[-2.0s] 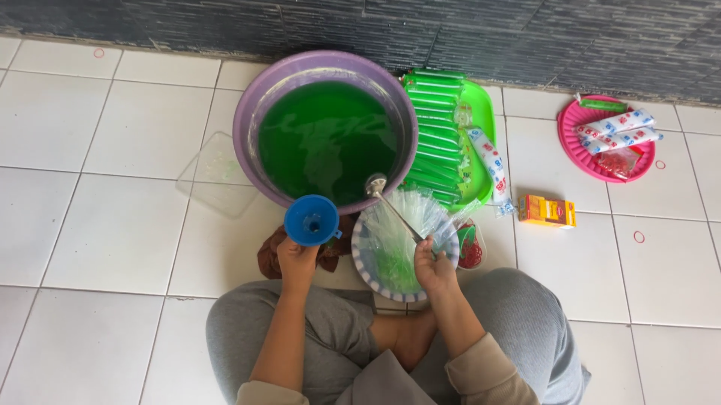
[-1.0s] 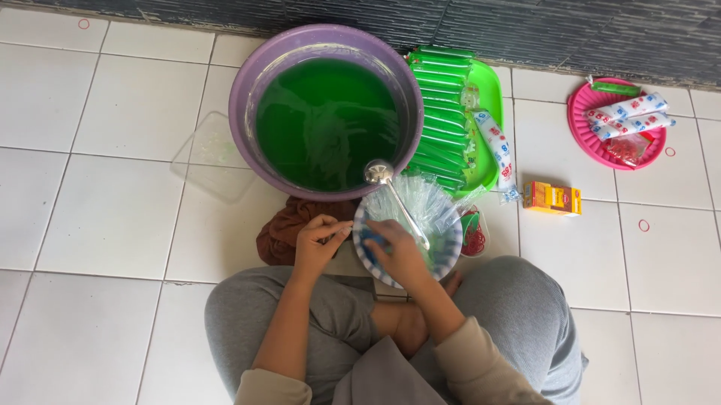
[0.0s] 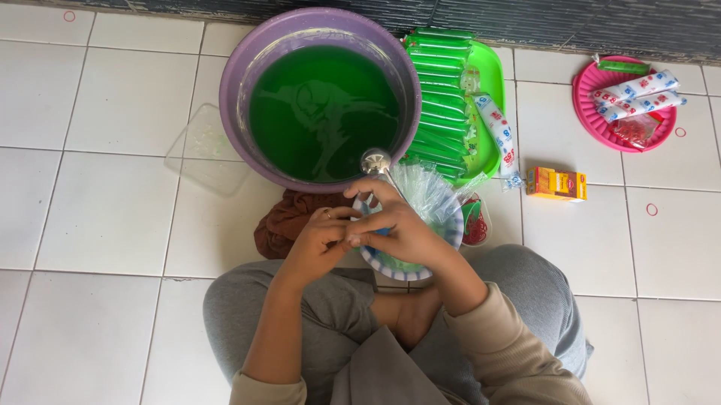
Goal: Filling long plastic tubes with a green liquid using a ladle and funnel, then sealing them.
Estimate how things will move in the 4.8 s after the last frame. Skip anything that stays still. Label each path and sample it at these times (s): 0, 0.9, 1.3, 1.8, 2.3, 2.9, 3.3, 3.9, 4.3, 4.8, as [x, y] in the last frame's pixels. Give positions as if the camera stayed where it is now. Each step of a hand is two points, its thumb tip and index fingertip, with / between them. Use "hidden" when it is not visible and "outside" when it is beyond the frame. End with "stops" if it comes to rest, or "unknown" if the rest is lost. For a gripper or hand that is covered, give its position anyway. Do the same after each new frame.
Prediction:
plastic tube of green liquid: [353, 234] [376, 241] [376, 244] [378, 258] [390, 263] [386, 255] [402, 260] [429, 331] [413, 266] [388, 353]
red rubber band: hidden hidden hidden hidden hidden [485, 216] [416, 294] hidden hidden hidden
left hand: [360, 238]/[364, 244] [369, 225]/[373, 227] [358, 228]/[364, 232] [374, 253]/[379, 259] [396, 267]/[397, 277] [391, 259]/[395, 266] [406, 262]/[410, 261] [412, 266]/[396, 297] [421, 261]/[405, 279] [421, 279]/[407, 299]
right hand: [349, 237]/[339, 233] [382, 255]/[379, 236] [373, 258]/[386, 237] [436, 241]/[438, 240] [476, 221]/[474, 218] [488, 212]/[486, 211] [429, 299]/[408, 293] [454, 247]/[435, 233] [413, 262]/[418, 279] [402, 251]/[403, 253]

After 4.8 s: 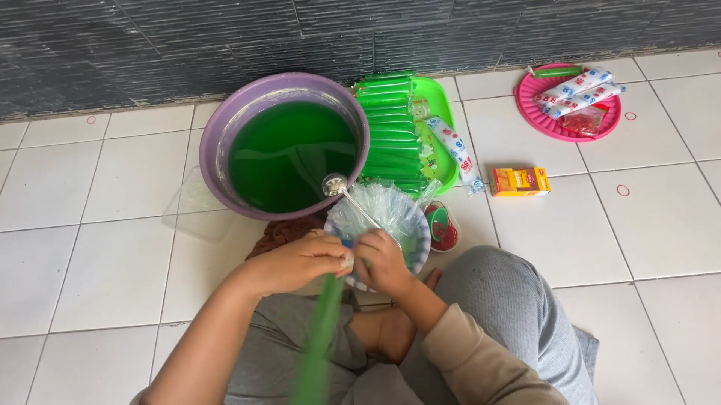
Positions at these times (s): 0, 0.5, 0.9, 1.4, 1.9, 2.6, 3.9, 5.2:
plastic tube of green liquid: [320, 332] [395, 275] [382, 305] [328, 316] [327, 272] [310, 263] [311, 251] [317, 251]
left hand: [345, 260]/[336, 281] [348, 258]/[344, 274] [342, 275]/[340, 299] [342, 293]/[323, 297] [327, 272]/[333, 276] [301, 254]/[313, 257] [309, 254]/[307, 250] [304, 249]/[305, 246]
right hand: [352, 254]/[355, 256] [330, 281]/[339, 276] [346, 283]/[350, 283] [340, 276]/[337, 274] [345, 257]/[344, 265] [331, 243]/[330, 254] [319, 251]/[314, 249] [315, 262]/[311, 246]

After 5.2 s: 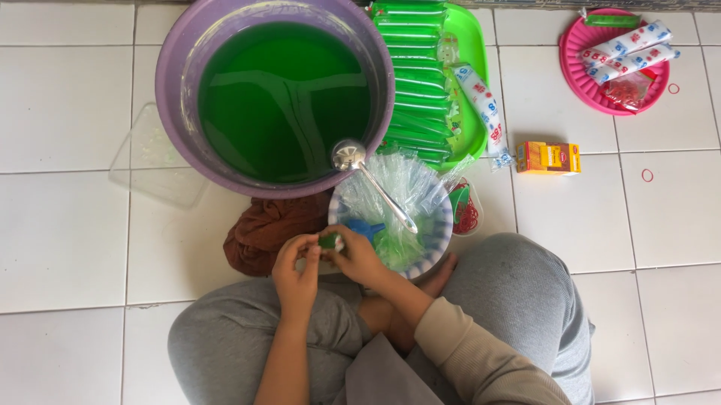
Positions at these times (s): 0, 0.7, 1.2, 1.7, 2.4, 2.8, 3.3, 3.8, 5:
blue plastic funnel: [362, 231] [362, 231] [362, 231] [362, 231] [362, 231] [365, 234] [370, 230] [371, 230] [344, 239]
plastic tube of green liquid: [330, 241] [415, 103] hidden hidden hidden hidden hidden hidden hidden
plastic tube of green liquid: hidden hidden hidden [441, 158] [323, 243] [294, 229] [325, 236] [332, 238] [316, 248]
left hand: [316, 242]/[316, 237] [297, 226]/[313, 226] [311, 231]/[321, 230] [326, 241]/[334, 241] [311, 233]/[322, 227] [308, 226]/[293, 230] [336, 232]/[330, 229] [344, 237]/[336, 228] [336, 241]/[332, 245]
right hand: [325, 251]/[321, 232] [413, 116]/[410, 96] [458, 179]/[495, 158] [434, 181]/[444, 158] [345, 247]/[364, 211] [371, 228]/[364, 215] [385, 215]/[382, 201] [387, 217]/[385, 204] [399, 218]/[365, 204]

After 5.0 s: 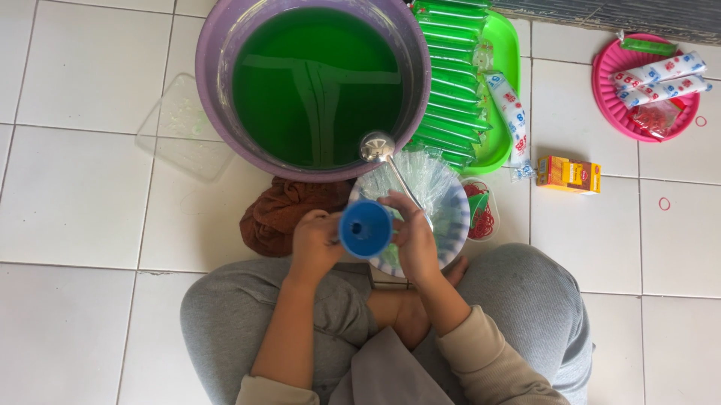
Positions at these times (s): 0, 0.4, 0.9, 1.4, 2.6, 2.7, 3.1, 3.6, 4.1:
blue plastic funnel: [365, 228] [325, 214] [287, 208] [315, 187] [319, 182] [314, 181] [316, 192] [272, 175] [294, 172]
metal ladle: [399, 178] [399, 175] [400, 177] [387, 136] [366, 239] [364, 238] [382, 167] [384, 153] [380, 159]
left hand: [357, 229]/[353, 233] [311, 200]/[304, 237] [293, 201]/[286, 233] [302, 188]/[296, 225] [320, 195]/[317, 193] [316, 196]/[314, 193] [308, 198]/[309, 216] [275, 190]/[273, 206] [296, 190]/[293, 206]
right hand: [425, 213]/[390, 196] [431, 200]/[409, 195] [414, 201]/[409, 195] [374, 162]/[382, 168] [379, 285]/[375, 280] [379, 287]/[372, 280] [396, 195]/[379, 196] [403, 174]/[386, 175] [382, 169]/[379, 165]

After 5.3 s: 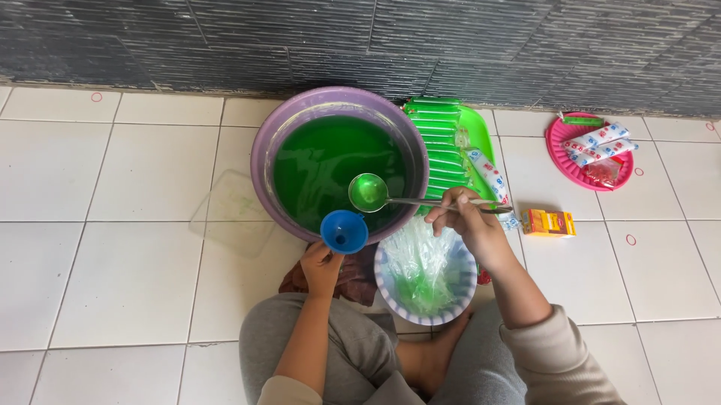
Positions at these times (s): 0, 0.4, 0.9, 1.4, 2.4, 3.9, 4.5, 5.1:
blue plastic funnel: [344, 232] [341, 232] [334, 233] [330, 228] [331, 230] [347, 238] [406, 249] [402, 271]
metal ladle: [422, 201] [379, 236] [396, 211] [407, 203] [399, 220] [414, 254] [405, 246] [405, 246]
left hand: [339, 241]/[344, 247] [339, 240]/[344, 245] [338, 240]/[336, 264] [336, 243]/[338, 245] [338, 243]/[338, 252] [347, 244]/[345, 260] [353, 249]/[355, 244] [362, 264]/[354, 245]
right hand: [462, 194]/[442, 203] [418, 277]/[402, 272] [398, 228]/[398, 224] [430, 207]/[418, 212] [429, 264]/[418, 253] [442, 281]/[429, 270] [409, 269]/[411, 263] [352, 262]/[350, 250]

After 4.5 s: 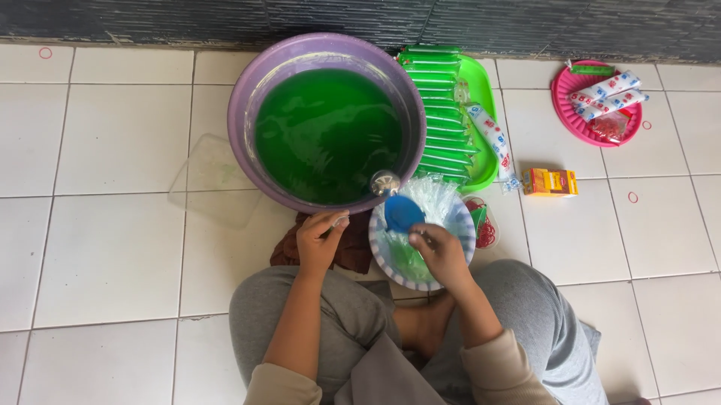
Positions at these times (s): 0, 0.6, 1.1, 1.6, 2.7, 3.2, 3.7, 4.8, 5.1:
blue plastic funnel: [403, 215] [400, 237] [397, 255] stops
plastic tube of green liquid: [339, 224] [351, 229] [388, 275] [476, 369] [416, 284] [402, 241] [423, 246] [403, 251] [406, 258]
red rubber band: hidden hidden hidden hidden hidden hidden [498, 221] [405, 275] [411, 308]
left hand: [347, 218]/[348, 212] [356, 233]/[347, 213] [398, 256]/[406, 262] [495, 323]/[484, 333] [428, 259]/[429, 259] [391, 224]/[388, 226] [437, 263]/[439, 270] [408, 251]/[415, 249] [408, 271]/[408, 260]
right hand: [407, 237]/[409, 230] [345, 231]/[343, 218] [387, 244]/[378, 239] [487, 357]/[430, 397] [426, 240]/[405, 236] [406, 253]/[397, 237] [498, 219]/[499, 217] [416, 274]/[412, 275] [416, 320]/[408, 327]

